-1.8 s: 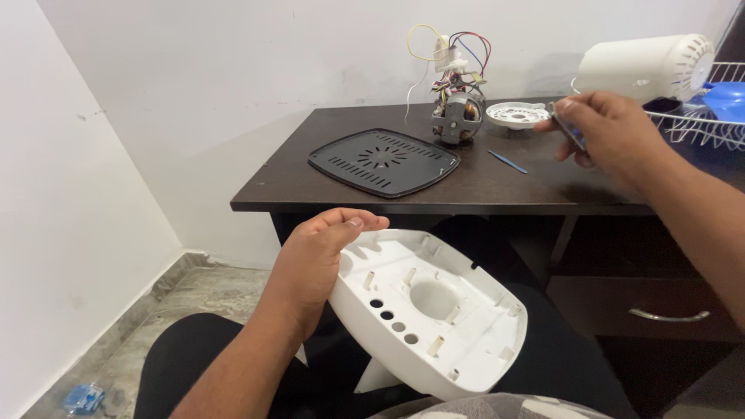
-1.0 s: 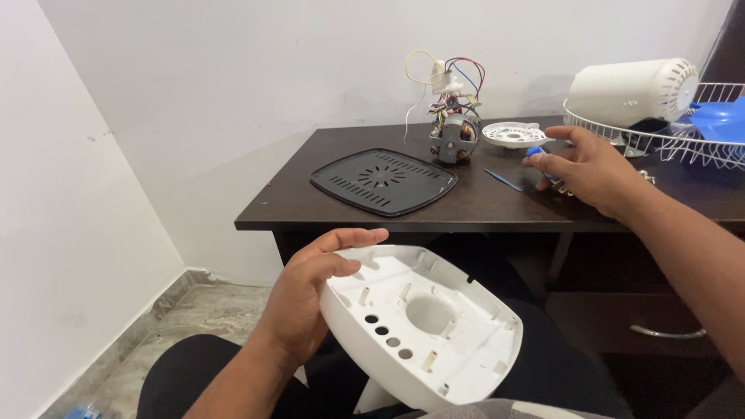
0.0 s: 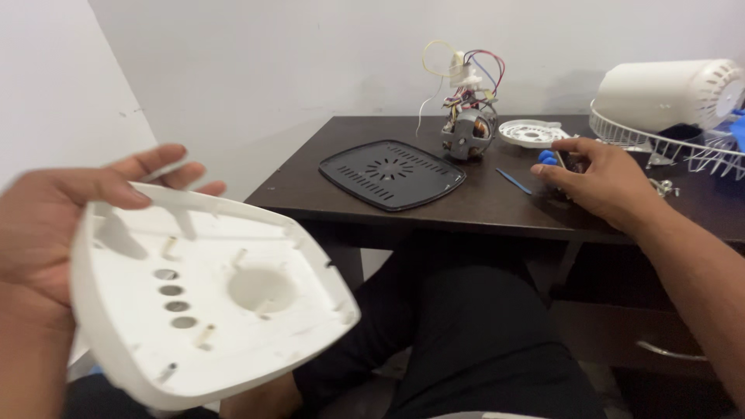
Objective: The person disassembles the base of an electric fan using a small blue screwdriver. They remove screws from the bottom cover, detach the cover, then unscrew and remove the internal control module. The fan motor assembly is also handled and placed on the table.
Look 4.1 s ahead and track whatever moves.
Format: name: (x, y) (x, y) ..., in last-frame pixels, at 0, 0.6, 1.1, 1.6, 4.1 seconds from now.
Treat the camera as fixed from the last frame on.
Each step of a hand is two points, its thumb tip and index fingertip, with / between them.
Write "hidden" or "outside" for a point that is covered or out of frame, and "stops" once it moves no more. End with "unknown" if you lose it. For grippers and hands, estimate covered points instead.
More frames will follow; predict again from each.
white plastic fan base housing: (219, 291) (123, 202) (160, 147) (261, 108) (394, 109)
switch module with blue buttons: (559, 165) (587, 144) (548, 140) (554, 119) (590, 209)
left hand: (137, 202)/(169, 158) (103, 118)/(98, 37) (186, 106)/(198, 29) (249, 119)/(285, 47) (353, 70)/(386, 59)
right hand: (536, 174)/(554, 150) (561, 159)/(586, 131) (540, 162)/(543, 122) (545, 144)/(548, 105) (601, 208)/(605, 204)

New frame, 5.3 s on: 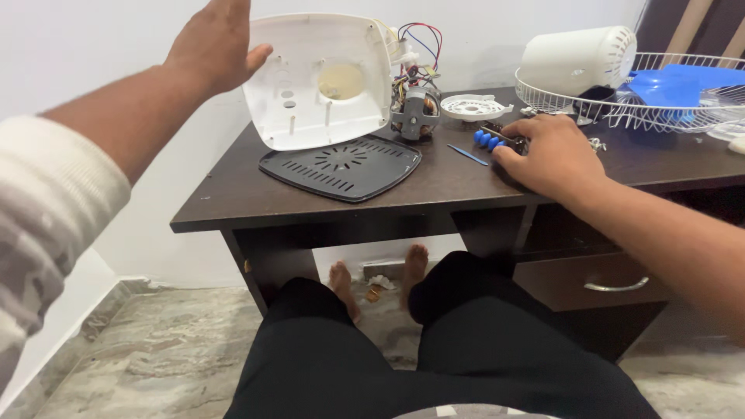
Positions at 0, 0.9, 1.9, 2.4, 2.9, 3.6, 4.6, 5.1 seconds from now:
fan motor with colored wires: (414, 112) (414, 112) (414, 112) (414, 112) (414, 112) (425, 108) (480, 158) (447, 298)
left hand: (266, 54)/outside (364, 173)/(332, 152) (351, 188)/(324, 163) (347, 165)/(316, 151) (356, 173)/(324, 161) (355, 170)/(323, 165) (284, 139)/(287, 120) (387, 279)/(379, 254)
right hand: (497, 152)/(507, 132) (508, 145)/(516, 126) (519, 145)/(551, 86) (442, 101)/(477, 59) (379, 124)/(447, 64) (412, 87)/(455, 81) (438, 175)/(529, 99) (459, 326)/(477, 243)

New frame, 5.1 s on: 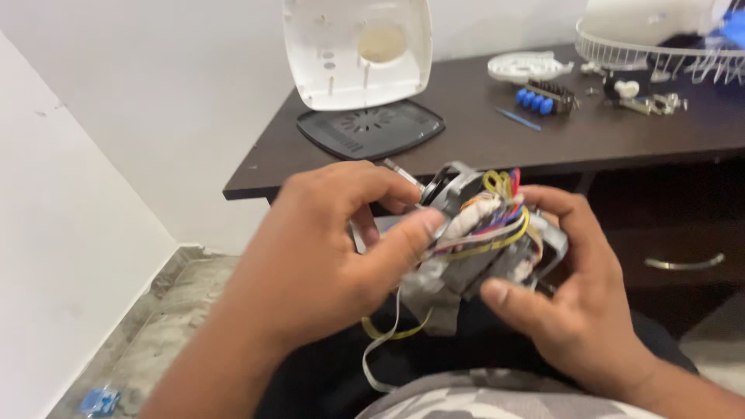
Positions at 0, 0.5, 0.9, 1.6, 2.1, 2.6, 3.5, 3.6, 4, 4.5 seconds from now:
fan motor with colored wires: (480, 239) (528, 240) (529, 233) (559, 207) (570, 204) (578, 209) (513, 229) (513, 228) (533, 225) (523, 237)
left hand: (419, 226)/(413, 204) (491, 266)/(475, 235) (504, 269)/(485, 249) (549, 348)/(504, 353) (448, 339)/(418, 390) (464, 367)/(393, 281) (490, 241)/(471, 270) (492, 249)/(463, 270) (502, 266)/(476, 246) (470, 292)/(453, 241)
right hand: (494, 286)/(519, 203) (553, 259)/(534, 214) (497, 285)/(556, 207) (505, 270)/(598, 191) (532, 243)/(609, 188) (603, 220)/(604, 189) (555, 223)/(509, 219) (547, 236)/(505, 228) (583, 256)/(517, 232) (546, 270)/(515, 253)

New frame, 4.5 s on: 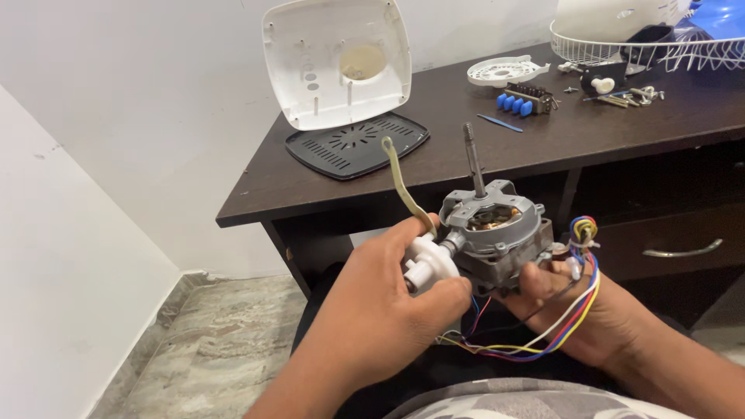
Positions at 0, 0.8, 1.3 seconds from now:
fan motor with colored wires: (497, 236) (485, 256) (478, 265)
left hand: (454, 294)/(437, 245) (474, 325)/(456, 217) (466, 344)/(460, 226)
right hand: (532, 264)/(504, 249) (534, 282)/(476, 262) (526, 274)/(471, 266)

